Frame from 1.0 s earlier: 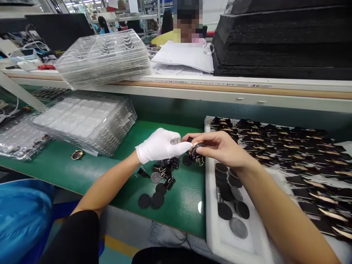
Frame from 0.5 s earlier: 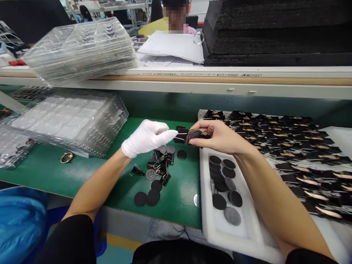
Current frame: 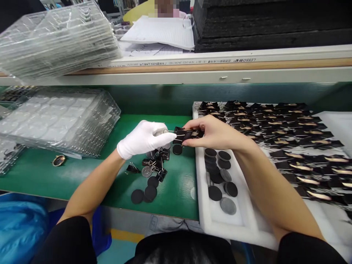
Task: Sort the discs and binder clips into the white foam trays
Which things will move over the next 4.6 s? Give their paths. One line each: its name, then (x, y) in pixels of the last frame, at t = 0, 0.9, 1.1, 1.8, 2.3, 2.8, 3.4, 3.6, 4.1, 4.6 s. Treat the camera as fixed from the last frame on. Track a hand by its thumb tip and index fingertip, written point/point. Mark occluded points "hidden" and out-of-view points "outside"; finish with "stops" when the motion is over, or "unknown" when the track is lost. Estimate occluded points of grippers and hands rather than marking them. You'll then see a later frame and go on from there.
rose-gold watch case with disc and clip: (194, 133) (286, 165) outside (349, 217) hidden hidden (318, 211) stops
black binder clip: (180, 134) (243, 160) (318, 193) (305, 207) stops
rose-gold watch case: hidden (149, 132) (149, 132) (145, 134) (143, 135) (150, 129) (163, 111) (166, 114) (173, 116) (184, 118)
dark round disc: hidden hidden hidden hidden hidden (217, 168) (179, 109) (176, 116) (174, 114) (185, 117)
left hand: (175, 135)/(161, 142) (184, 158)/(191, 148) (185, 151)/(187, 146) (156, 133)/(157, 130) (147, 139)/(147, 126) (153, 134)/(151, 112) (171, 121)/(171, 85) (174, 122)/(177, 90) (179, 120)/(176, 109) (154, 150)/(153, 150)
right hand: (183, 143)/(182, 139) (264, 167)/(255, 155) outside/(351, 198) (335, 209)/(335, 198) (221, 191)/(225, 195) (220, 176)/(215, 164) (183, 101)/(185, 122) (178, 111)/(184, 123) (172, 116)/(176, 118) (183, 118)/(185, 115)

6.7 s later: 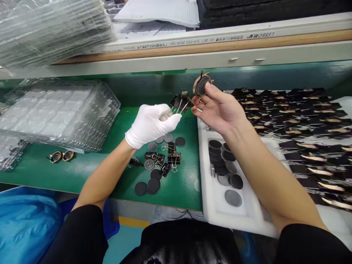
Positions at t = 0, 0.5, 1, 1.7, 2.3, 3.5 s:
rose-gold watch case: (202, 85) (190, 94) (201, 87) (186, 114) (203, 113) (204, 120)
dark round disc: (203, 86) (191, 93) (201, 87) (186, 114) (203, 113) hidden
black binder clip: (180, 101) (183, 104) (198, 102) (190, 125) hidden (220, 120)
black binder clip: (171, 148) (171, 148) (173, 148) (178, 104) (188, 113) (192, 123)
left hand: (178, 115)/(164, 125) (182, 116)/(165, 127) (174, 146)/(159, 148) (178, 111)/(164, 119) (183, 121)/(169, 128) (192, 118)/(182, 125)
right hand: (204, 80)/(194, 87) (190, 94)/(185, 94) (203, 80)/(192, 85) (185, 112)/(182, 114) (198, 119)/(196, 115) (198, 133)/(189, 114)

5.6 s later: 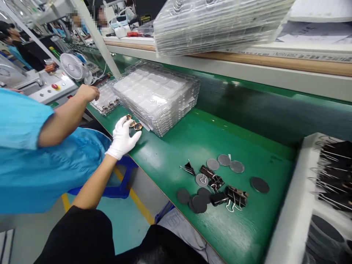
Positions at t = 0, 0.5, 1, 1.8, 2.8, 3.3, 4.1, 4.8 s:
rose-gold watch case: (138, 127) (152, 149) (199, 136) (226, 143) (280, 143) (323, 148) (342, 172) outside
rose-gold watch case: (131, 124) hidden hidden hidden (184, 136) (184, 136) (184, 136) hidden
rose-gold watch case: (128, 117) hidden hidden hidden (184, 127) stops
dark round disc: hidden hidden outside (293, 149) (283, 142) (323, 147) (337, 171) outside
black binder clip: hidden hidden hidden hidden hidden hidden (286, 145) (294, 150)
left hand: (139, 132)/(133, 120) (155, 150)/(152, 142) (204, 139)/(192, 134) (231, 153)/(224, 142) (281, 159)/(294, 138) (270, 206)/(242, 177) (299, 122)/(260, 138) (292, 161)/(259, 156)

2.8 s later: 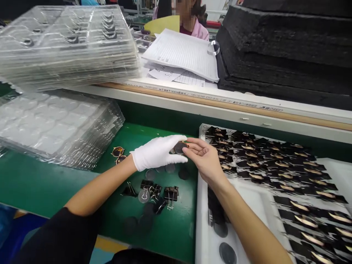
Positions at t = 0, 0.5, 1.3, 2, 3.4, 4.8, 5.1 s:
rose-gold watch case: (179, 148) (195, 145) (188, 169) (196, 163) (196, 147) (193, 164) (197, 168)
dark round disc: (180, 147) (195, 145) (190, 171) (198, 165) (197, 148) (195, 166) (198, 170)
black binder clip: hidden hidden (176, 154) (181, 155) (184, 145) (197, 180) (198, 182)
black binder clip: hidden hidden hidden hidden (161, 199) (187, 153) (187, 153)
left hand: (184, 158)/(186, 141) (185, 200)/(169, 182) (174, 138)/(163, 153) (181, 164)/(167, 166) (181, 157)/(173, 162) (186, 154)/(173, 157) (184, 157)/(168, 160)
right hand: (181, 149)/(184, 141) (196, 144)/(194, 141) (194, 172)/(185, 169) (203, 166)/(192, 158) (201, 150)/(192, 141) (195, 167)/(185, 163) (201, 173)/(188, 165)

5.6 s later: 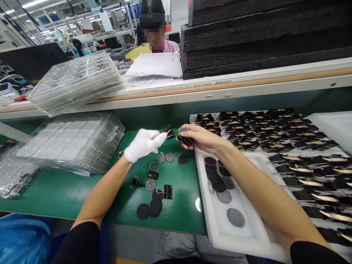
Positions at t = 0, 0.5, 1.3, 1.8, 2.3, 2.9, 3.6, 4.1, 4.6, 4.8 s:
rose-gold watch case: (183, 133) (188, 148) (180, 135) (221, 148) (338, 198) (264, 157) (257, 156) hidden hidden hidden
dark round disc: (184, 132) (187, 148) (180, 134) hidden hidden hidden hidden hidden hidden hidden
black binder clip: (188, 142) (187, 139) (184, 135) (233, 147) hidden hidden hidden hidden hidden hidden
black binder clip: (168, 133) (178, 148) (174, 136) (206, 152) (303, 191) (246, 157) (245, 156) hidden hidden hidden
dark round disc: hidden hidden hidden hidden hidden hidden hidden (225, 165) (186, 155) (166, 151)
left hand: (167, 134)/(157, 148) (175, 153)/(159, 159) (172, 133)/(165, 147) (171, 138)/(169, 149) unknown
right hand: (177, 134)/(180, 135) (187, 156)/(186, 155) (184, 148)/(175, 113) (220, 155)/(208, 145) (343, 204)/(339, 191) (260, 162)/(258, 153) (254, 159)/(248, 153) (234, 165)/(230, 170) unknown

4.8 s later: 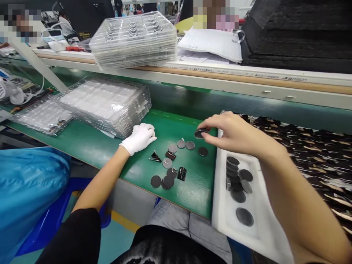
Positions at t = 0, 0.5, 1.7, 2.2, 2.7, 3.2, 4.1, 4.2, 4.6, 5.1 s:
rose-gold watch case: (152, 136) (159, 134) (171, 140) (169, 141) (196, 129) (202, 130) (229, 128) (227, 132) (239, 124) (224, 123)
dark round disc: (201, 133) (247, 118) (195, 143) (197, 140) (196, 132) (192, 129) (206, 124) (204, 129) (210, 123) (204, 125)
black binder clip: (155, 157) (155, 157) (155, 157) (155, 157) (155, 157) (155, 157) (150, 152) (154, 140) (196, 116) (189, 121)
left hand: (156, 138)/(153, 136) (156, 138)/(154, 137) (166, 134)/(162, 136) (167, 148)/(168, 142) (187, 120)/(186, 124) (194, 131)/(190, 120) (153, 155)/(153, 151) (157, 143)/(155, 138) (199, 112)/(194, 107) (192, 128)/(184, 132)
right hand: (203, 136)/(200, 137) (248, 118)/(238, 118) (199, 144)/(194, 144) (200, 141)/(194, 140) (199, 133)/(195, 130) (192, 133)/(190, 132) (203, 123)/(199, 126) (203, 128)/(197, 129) (210, 124)/(202, 122) (207, 125)/(198, 125)

